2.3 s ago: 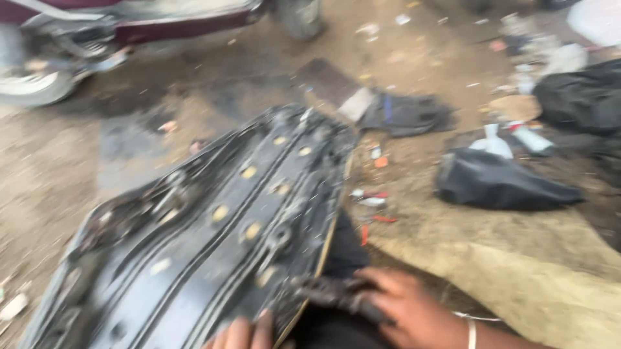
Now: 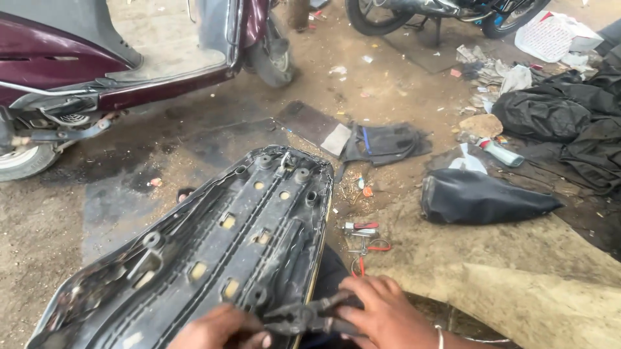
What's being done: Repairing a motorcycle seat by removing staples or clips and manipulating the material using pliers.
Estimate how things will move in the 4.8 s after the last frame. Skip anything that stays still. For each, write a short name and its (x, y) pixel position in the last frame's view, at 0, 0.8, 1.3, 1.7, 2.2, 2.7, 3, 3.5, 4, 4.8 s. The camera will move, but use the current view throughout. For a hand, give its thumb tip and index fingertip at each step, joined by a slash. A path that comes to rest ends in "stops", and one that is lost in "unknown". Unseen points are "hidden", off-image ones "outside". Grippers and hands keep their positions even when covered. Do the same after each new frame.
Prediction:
black motorcycle seat: (204, 262) (170, 318) (173, 312) (178, 311) (173, 309) (171, 311) (171, 313) (179, 309) (182, 305) (174, 309)
dark metal pliers: (309, 318) (316, 323) (318, 323) (320, 325) (321, 328) (319, 327) (330, 270) (316, 295) (325, 298) (326, 279)
left hand: (260, 341)/(257, 335) outside outside outside (260, 336)/(266, 322) (260, 346)/(266, 331) (230, 302)/(217, 256) (241, 323)/(245, 288) (242, 326)/(249, 290) outside/(229, 304)
right hand: (353, 340)/(343, 314) (359, 331)/(342, 311) (358, 329)/(348, 309) (354, 338)/(352, 312) outside/(348, 346) outside/(334, 340) (358, 303)/(347, 282) (362, 302)/(328, 282) (351, 316)/(341, 293) (367, 288)/(348, 266)

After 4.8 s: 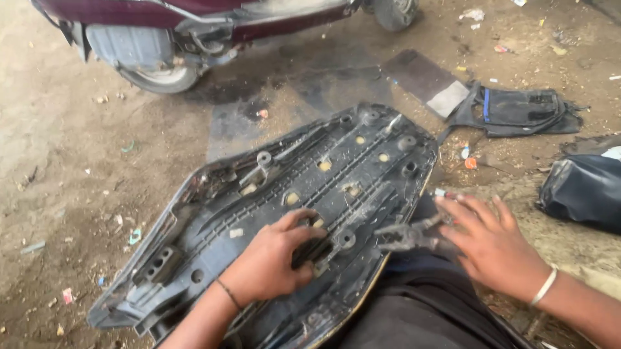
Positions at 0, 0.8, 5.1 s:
dark metal pliers: (415, 238) (460, 230) hidden
right hand: (462, 260)/(445, 231) (449, 265)/(449, 243) unknown

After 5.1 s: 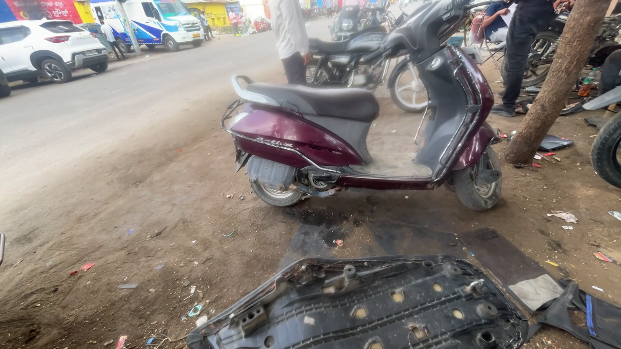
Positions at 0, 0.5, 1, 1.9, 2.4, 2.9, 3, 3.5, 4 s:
black motorcycle seat: hidden hidden (353, 322) (340, 330) (337, 330) (338, 333) (336, 334) (338, 335) (332, 334)

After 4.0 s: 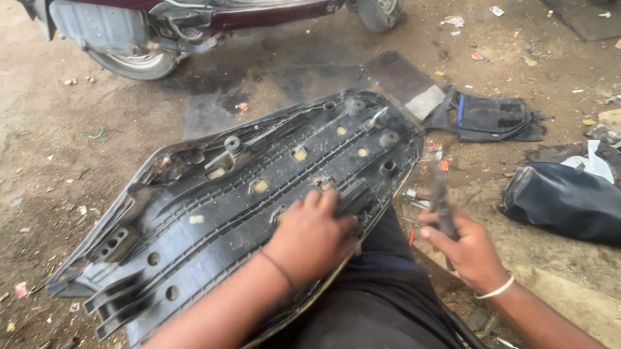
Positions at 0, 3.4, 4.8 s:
black motorcycle seat: (244, 211) (237, 196) (339, 139)
dark metal pliers: (441, 204) (439, 177) (462, 220)
left hand: (356, 253)/(355, 218) (105, 241)/(108, 242) (337, 213)/(374, 188)
right hand: (423, 234)/(421, 223) (431, 187)/(425, 189) (451, 245)/(451, 247)

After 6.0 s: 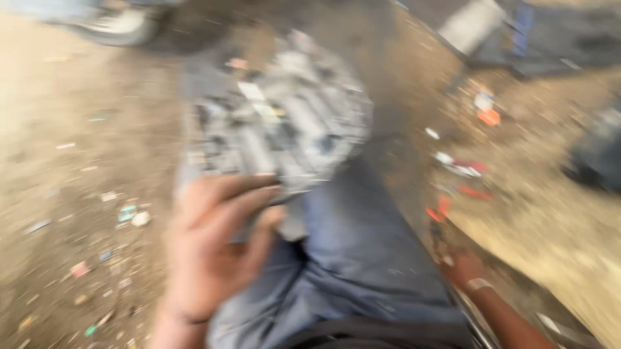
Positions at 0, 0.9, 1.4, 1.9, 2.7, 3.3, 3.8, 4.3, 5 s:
black motorcycle seat: (277, 121) (202, 171) (203, 172) (215, 171) (220, 180) (200, 185) (220, 174) (226, 159) (231, 174)
left hand: (276, 212)/(274, 190) (247, 238)/(236, 225) (267, 228)/(250, 228) (273, 204)/(259, 205) (298, 314)/(290, 308) (275, 275)/(261, 263) (291, 220)/(277, 210) (284, 209)/(272, 199) (262, 273)/(233, 292)
right hand: (437, 260)/(445, 255) (321, 200)/(286, 190) (317, 192)/(298, 167) (331, 186)/(310, 166) (312, 206)/(294, 190) (312, 206)/(293, 181) (319, 189)/(296, 173) (313, 191)/(297, 167) (344, 183)/(316, 175)

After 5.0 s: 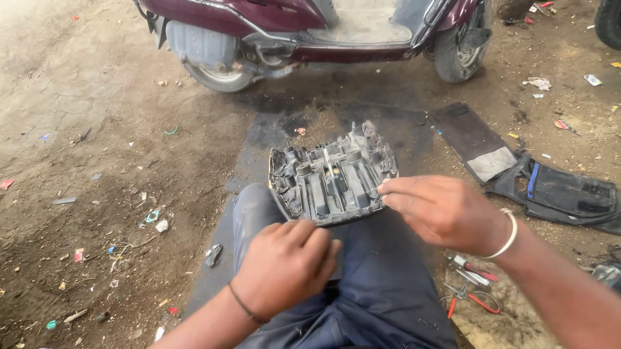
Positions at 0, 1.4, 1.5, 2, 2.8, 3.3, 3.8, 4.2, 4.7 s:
black motorcycle seat: (333, 179) (321, 182) (320, 181) (318, 184) (313, 205) (276, 219) (267, 240) (279, 243) (310, 245)
left hand: (338, 244)/(314, 250) (342, 255)/(361, 233) (346, 258)/(364, 233) (362, 248)/(350, 242) (286, 281)/(281, 246) (386, 335)/(364, 331) (383, 348)/(360, 345) (380, 346)/(382, 321) (359, 341)/(357, 321)
right hand: (403, 209)/(389, 197) (394, 214)/(389, 202) (395, 219)/(391, 205) (379, 242)/(379, 220) (461, 326)/(447, 319) (495, 252)/(484, 231) (467, 281)/(456, 244) (455, 327)/(445, 305) outside

